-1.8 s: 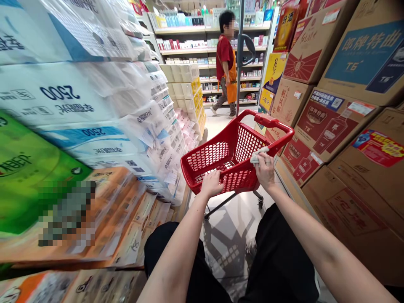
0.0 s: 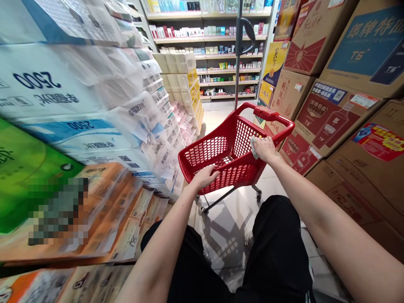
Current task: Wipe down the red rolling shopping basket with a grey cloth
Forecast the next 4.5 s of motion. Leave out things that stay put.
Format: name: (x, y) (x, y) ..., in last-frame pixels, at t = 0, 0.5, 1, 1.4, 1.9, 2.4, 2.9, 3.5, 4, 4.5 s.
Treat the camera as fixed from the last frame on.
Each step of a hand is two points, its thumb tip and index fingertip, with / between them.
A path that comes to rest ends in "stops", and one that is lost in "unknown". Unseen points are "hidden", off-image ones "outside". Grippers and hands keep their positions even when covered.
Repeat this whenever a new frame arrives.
red rolling shopping basket: (232, 151) (232, 152) (232, 152) (232, 153) (233, 150) (231, 149) (230, 149) (234, 154) (240, 154) (241, 155)
grey cloth: (254, 146) (226, 159) (249, 147) (220, 169) (214, 176) (248, 154) (228, 157) (252, 150) (244, 162) (232, 170)
left hand: (217, 173)/(217, 169) (209, 172)/(208, 175) (208, 172)/(208, 177) (207, 173)/(207, 177) (207, 172)/(207, 176) (208, 172)/(208, 175) (210, 171)/(209, 176) (218, 176)/(216, 181) (225, 178)/(222, 182) (223, 173)/(224, 183)
right hand: (255, 143)/(257, 143) (228, 160)/(229, 158) (250, 149)/(250, 146) (226, 175)/(220, 170) (219, 183)/(212, 179) (250, 160)/(246, 154) (231, 162)/(225, 157) (253, 154)/(249, 150) (244, 162)/(242, 161) (231, 174)/(229, 170)

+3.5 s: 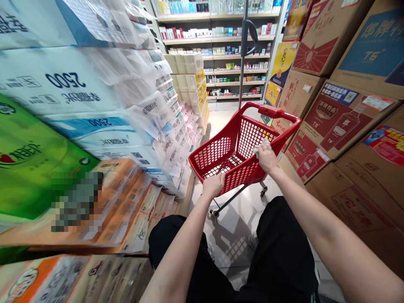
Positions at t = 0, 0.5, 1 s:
grey cloth: (259, 150) (251, 161) (239, 169)
left hand: (225, 174)/(222, 179) (232, 176)/(229, 180) (230, 171)/(231, 181)
right hand: (260, 154)/(256, 149) (251, 161)/(249, 160) (238, 172)/(236, 168)

